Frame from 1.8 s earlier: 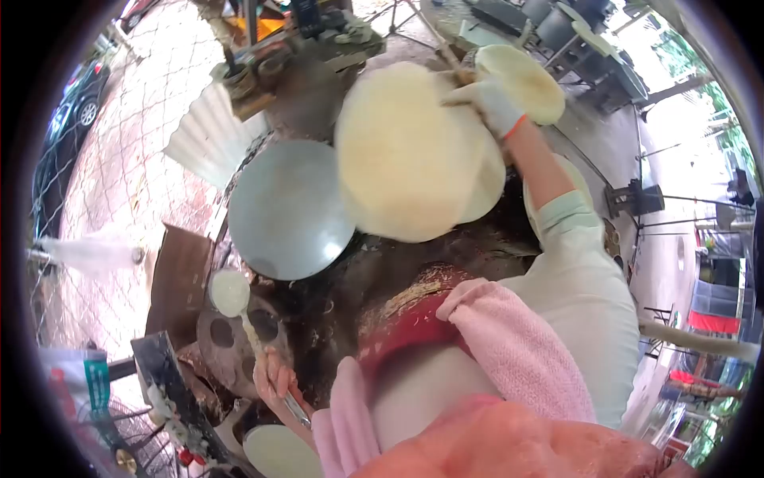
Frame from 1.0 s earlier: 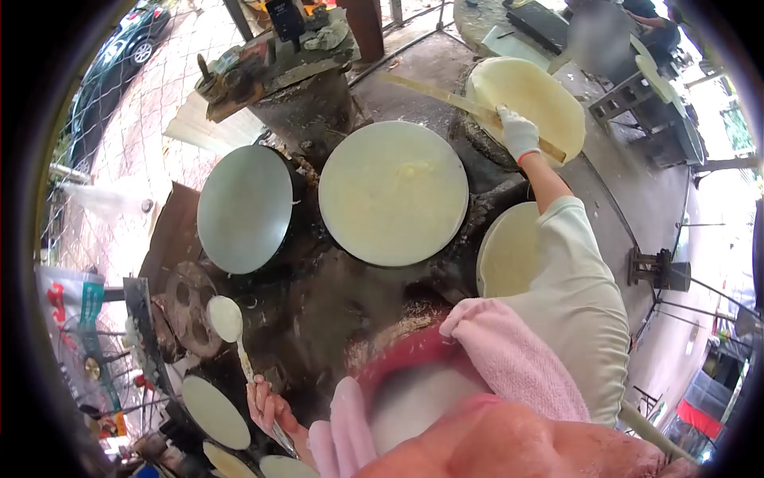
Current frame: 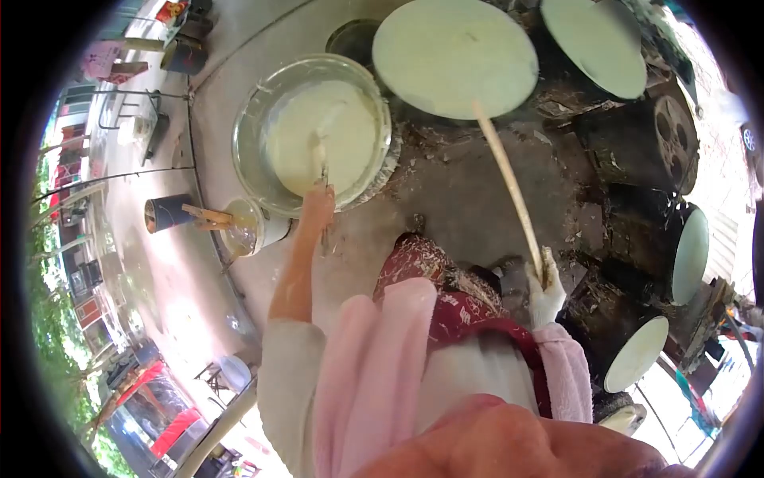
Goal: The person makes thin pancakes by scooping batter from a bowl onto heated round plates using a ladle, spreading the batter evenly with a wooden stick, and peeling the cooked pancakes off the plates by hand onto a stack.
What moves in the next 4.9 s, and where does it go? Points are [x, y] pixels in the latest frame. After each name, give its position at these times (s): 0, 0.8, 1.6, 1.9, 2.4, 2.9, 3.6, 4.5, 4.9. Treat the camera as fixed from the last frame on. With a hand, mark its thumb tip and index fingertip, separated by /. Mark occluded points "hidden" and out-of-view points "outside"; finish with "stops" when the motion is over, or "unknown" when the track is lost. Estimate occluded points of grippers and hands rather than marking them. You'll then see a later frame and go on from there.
metal ladle: [320, 165] [349, 197] [206, 187] [212, 177] [558, 261] [715, 310] [712, 290] [736, 237] [723, 211]
flat wooden stick: [511, 191] [393, 225] [521, 215] [526, 217] [598, 279] [655, 358] [699, 310] stops
left hand: [331, 187]/[330, 194] [347, 206]/[359, 213] [220, 205]/[232, 201] [219, 193]/[239, 194] [543, 267]/[535, 286] [714, 306]/[707, 314] [712, 293]/[707, 293] [730, 243]/[726, 244] [716, 221]/[714, 217]
right hand: [531, 268]/[548, 251] [425, 273]/[434, 261] [508, 295]/[521, 277] [512, 290]/[526, 276] [566, 330]/[578, 325] [628, 378]/[627, 376] [683, 314]/[681, 322] [685, 317]/[685, 320] [688, 317]/[684, 317]

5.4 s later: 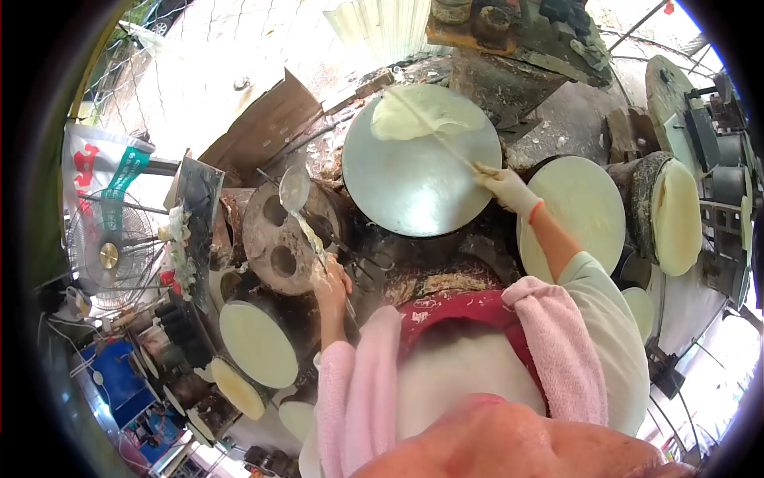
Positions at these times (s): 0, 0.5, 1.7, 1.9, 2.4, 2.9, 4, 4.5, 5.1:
metal ladle: [312, 237] [320, 246] [326, 226] [337, 201] [388, 256] [281, 272] [316, 301] [338, 293] [343, 295]
flat wooden stick: [437, 135] [418, 154] [421, 179] [428, 139] [472, 205] [396, 211] [431, 207] [465, 197] [440, 162]
left hand: [330, 256]/[336, 257] [338, 263]/[344, 265] [340, 241]/[332, 249] [346, 227]/[337, 233] [379, 283]/[371, 280] [296, 302]/[294, 296] [334, 319]/[340, 316] [356, 315]/[362, 312] [363, 319]/[367, 317]
right hand: [480, 180]/[478, 167] [476, 180]/[471, 165] [486, 175]/[477, 165] [485, 158]/[477, 145] [486, 248]/[479, 247] [391, 242]/[401, 242] [460, 252]/[466, 252] [491, 240]/[503, 222] [479, 214]/[483, 186]

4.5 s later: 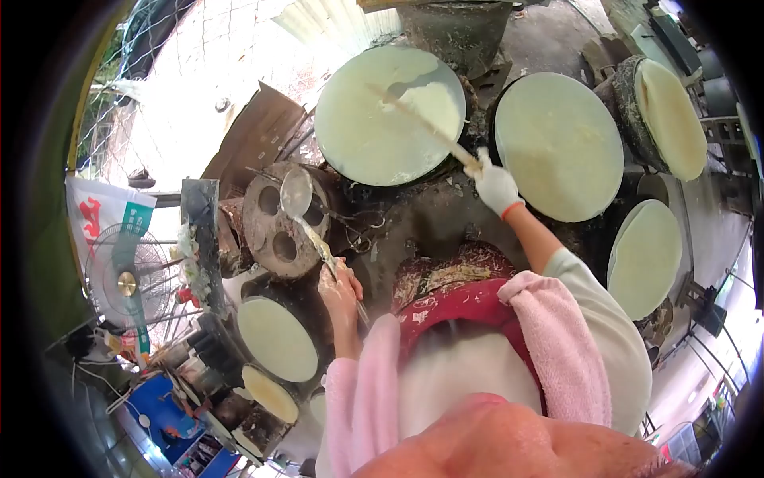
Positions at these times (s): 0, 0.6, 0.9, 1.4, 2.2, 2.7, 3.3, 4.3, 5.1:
metal ladle: [318, 243] [318, 238] [331, 228] [333, 156] [350, 147] [295, 148] [577, 282] [595, 198] [637, 203]
flat wooden stick: [434, 133] [388, 97] [441, 117] [448, 122] [393, 179] [412, 199] [650, 263] [724, 235] [734, 169]
thin round pancake: [645, 259] [645, 259] [645, 259] [645, 259] [645, 259] [645, 259] [645, 259] [701, 307] [672, 120]
left hand: [338, 261]/[346, 260] [341, 260]/[347, 259] [352, 249]/[361, 249] [344, 165]/[351, 179] [351, 147]/[352, 147] [308, 158]/[321, 165] [548, 282]/[561, 301] [581, 199]/[587, 217] [633, 220]/[632, 231]
right hand: [472, 168]/[481, 149] [442, 135]/[438, 107] [476, 171]/[472, 164] [472, 157]/[471, 155] [404, 200]/[404, 196] [431, 228]/[437, 212] [613, 304]/[619, 301] [726, 271]/[731, 257] [706, 161]/[708, 164]

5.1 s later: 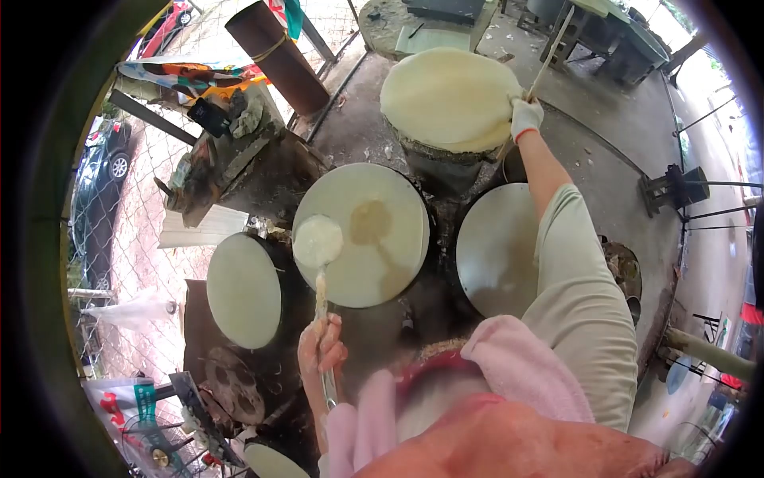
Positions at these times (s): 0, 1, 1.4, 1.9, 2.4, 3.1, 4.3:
metal ladle: [321, 296] [570, 267] [548, 251] [550, 210] [500, 244] [427, 268] [439, 343]
flat wooden stick: [547, 60] [602, 276] [580, 282] [575, 285] [551, 268] [554, 259] [530, 259]
thin round pancake: [451, 98] [477, 120] stops
left hand: [314, 319]/[336, 321] [569, 282]/[559, 289] [529, 266]/[530, 251] [531, 248]/[529, 232] [496, 274]/[499, 276] [439, 301]/[439, 295] [454, 365]/[451, 367]
right hand: [510, 94]/[517, 94] [582, 328]/[589, 319] [558, 338]/[576, 329] [556, 328]/[563, 322] [530, 313]/[533, 307] [558, 308]/[559, 297] [572, 283]/[563, 268]

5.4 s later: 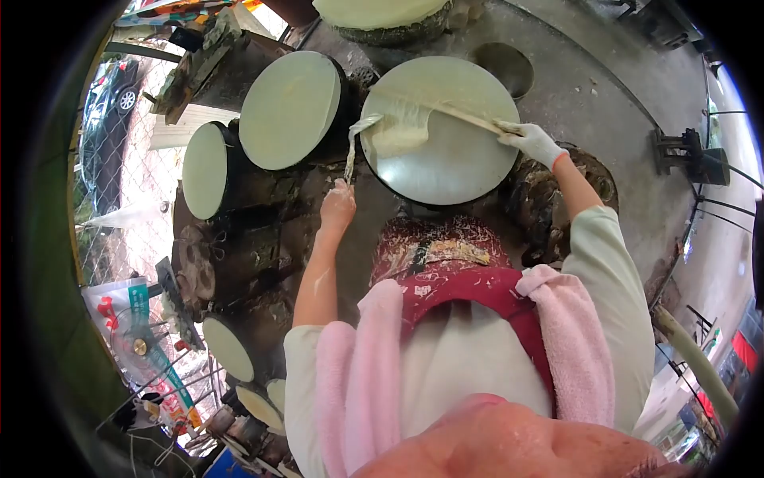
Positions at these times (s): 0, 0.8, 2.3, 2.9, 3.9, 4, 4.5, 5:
metal ladle: [350, 161] [316, 193] [338, 272] [339, 257] [350, 201] [365, 185] [411, 186] [355, 220]
flat wooden stick: [454, 114] [382, 172] [494, 148] [517, 172] [485, 164] [479, 174] [443, 201] [484, 220]
left hand: [351, 186]/[342, 190] [328, 240]/[329, 231] [358, 293]/[363, 290] [357, 282]/[365, 280] [358, 225]/[363, 229] [373, 200]/[378, 206] [424, 192]/[422, 192] [343, 240]/[355, 247]
right hand: [503, 140]/[499, 123] [387, 205]/[384, 210] [523, 187]/[526, 188] [512, 234]/[520, 222] [501, 205]/[510, 190] [497, 212]/[500, 197] [458, 244]/[459, 231] [490, 227]/[480, 224]

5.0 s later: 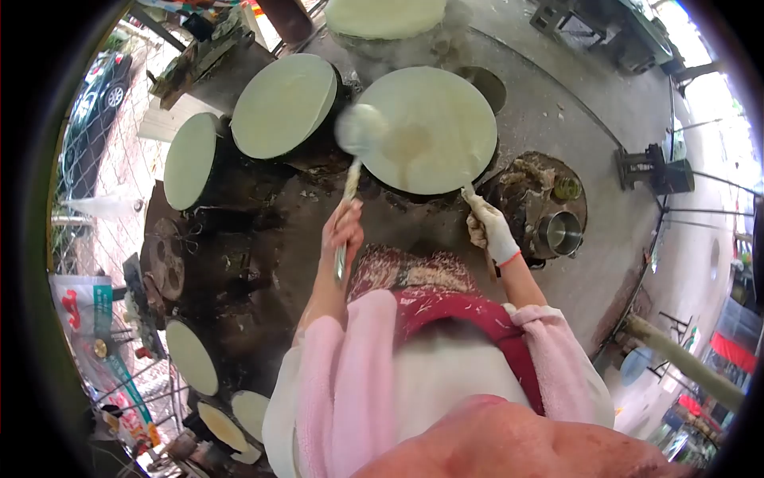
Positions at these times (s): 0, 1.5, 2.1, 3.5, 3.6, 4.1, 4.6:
metal ladle: [352, 182] [312, 466] [334, 475] [370, 442] [364, 438] [376, 425] [384, 453]
flat wooden stick: [469, 194] [239, 430] [225, 410] [292, 411] [313, 408] [358, 411] [395, 420]
left hand: [338, 203]/[350, 208] [317, 465]/[312, 459] [340, 473]/[335, 470] [383, 442]/[382, 443] [377, 442]/[377, 441] [379, 425]/[386, 422] [389, 452]/[389, 449]
right hand: [475, 198]/[465, 200] [245, 407]/[246, 404] [229, 401]/[227, 397] [312, 404]/[297, 397] [337, 404]/[324, 395] [383, 408]/[371, 395] [419, 405]/[410, 398]

